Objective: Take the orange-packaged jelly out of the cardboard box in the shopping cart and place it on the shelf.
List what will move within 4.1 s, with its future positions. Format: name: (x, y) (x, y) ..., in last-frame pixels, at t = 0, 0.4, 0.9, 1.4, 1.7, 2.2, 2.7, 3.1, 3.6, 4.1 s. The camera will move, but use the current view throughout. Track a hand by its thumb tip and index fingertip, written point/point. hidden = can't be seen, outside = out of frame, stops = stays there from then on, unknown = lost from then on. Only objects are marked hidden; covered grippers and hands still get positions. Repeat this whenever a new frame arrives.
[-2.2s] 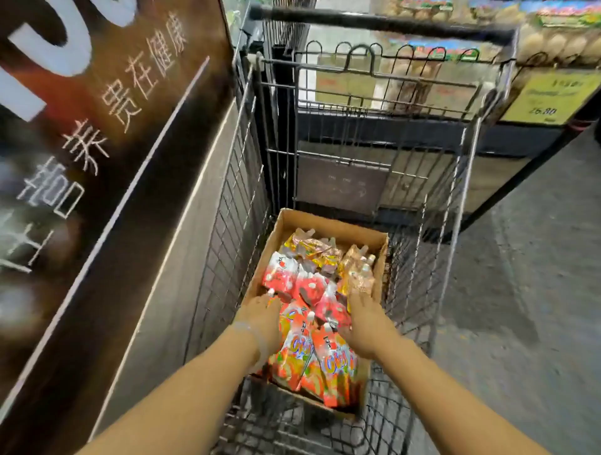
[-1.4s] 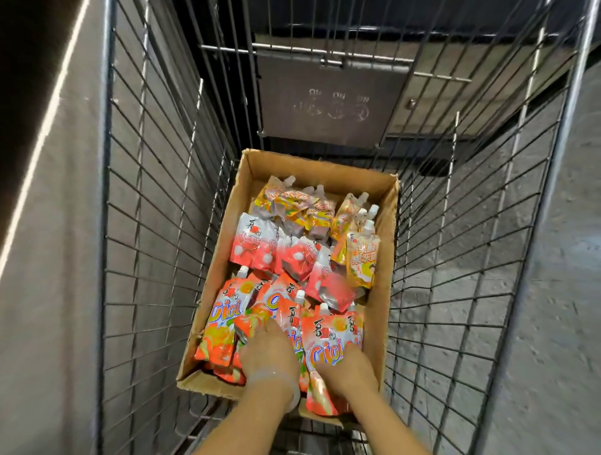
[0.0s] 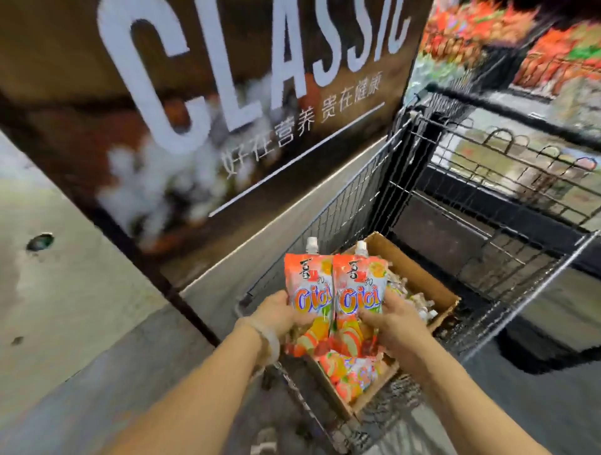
orange Cici jelly pouch: (309, 302) outside hidden hidden hidden hidden hidden hidden hidden hidden
orange Cici jelly pouch: (359, 302) (124, 429) hidden hidden hidden hidden hidden hidden hidden hidden
left hand: (316, 320)/(314, 305) outside/(81, 447) unknown
right hand: (356, 314)/(354, 293) (137, 435)/(135, 399) unknown

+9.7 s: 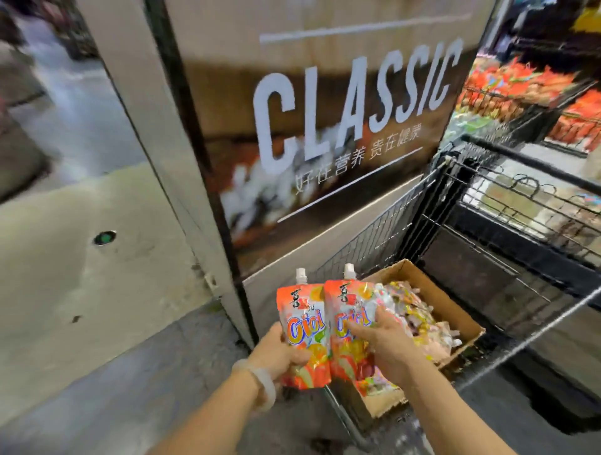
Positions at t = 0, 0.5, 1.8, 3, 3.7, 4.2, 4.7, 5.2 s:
orange Cici jelly pouch: (304, 333) outside hidden hidden hidden hidden hidden hidden
orange Cici jelly pouch: (351, 326) outside hidden hidden hidden hidden hidden hidden
left hand: (310, 359)/(306, 333) outside unknown
right hand: (343, 327)/(343, 310) outside unknown

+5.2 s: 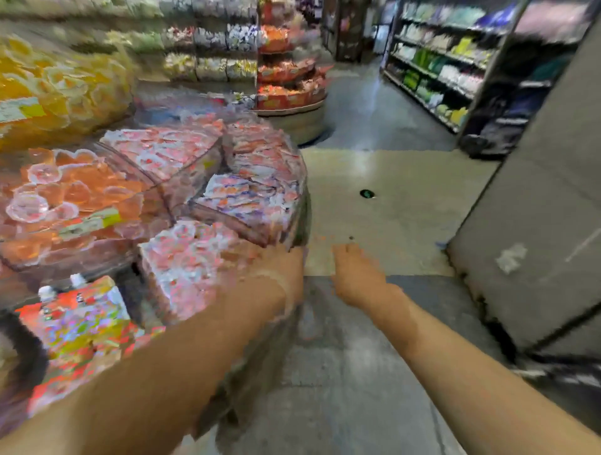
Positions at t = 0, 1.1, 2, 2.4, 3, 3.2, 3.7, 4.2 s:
left hand: (296, 284)/(294, 251) outside outside outside outside outside outside outside
right hand: (337, 272)/(336, 251) outside outside outside outside outside outside outside

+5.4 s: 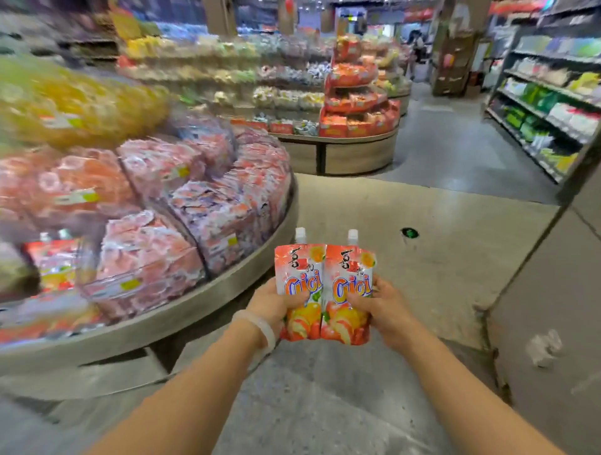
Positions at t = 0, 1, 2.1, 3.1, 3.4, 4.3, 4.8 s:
orange Cici jelly pouch: (300, 291) outside (40, 271) (58, 279) (38, 270) hidden hidden
orange Cici jelly pouch: (348, 293) (38, 238) (102, 271) (104, 271) (98, 268) hidden hidden
left hand: (309, 299)/(308, 283) outside (50, 277)/(44, 285) (62, 278)/(62, 301) (59, 274)/(47, 291) (240, 328)/(264, 300) outside/(568, 445)
right hand: (339, 300)/(347, 283) (20, 238)/(25, 225) (85, 269)/(107, 276) (81, 277)/(107, 284) (70, 278)/(90, 285) (262, 346)/(287, 328) outside

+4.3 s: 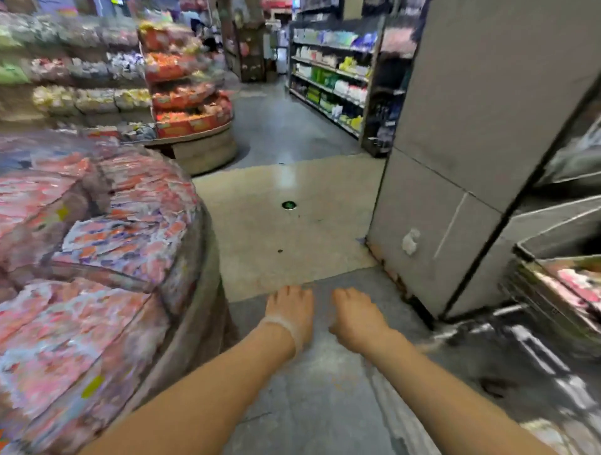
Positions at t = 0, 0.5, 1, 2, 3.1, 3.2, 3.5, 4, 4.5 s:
orange Cici jelly pouch: hidden hidden hidden (564, 271) (582, 260) (594, 252) outside (543, 233) (409, 268)
orange Cici jelly pouch: hidden hidden hidden outside outside outside outside (577, 236) (433, 256)
left hand: (306, 321)/(304, 288) (491, 281)/(496, 263) (566, 262)/(578, 250) (569, 282)/(561, 279) (581, 261)/(579, 261) (593, 256)/(589, 254) outside (551, 242)/(542, 238) (422, 278)/(409, 271)
right hand: (332, 323)/(337, 297) (529, 299)/(536, 292) outside (587, 297)/(591, 303) outside outside outside (577, 243)/(570, 234) (438, 267)/(426, 256)

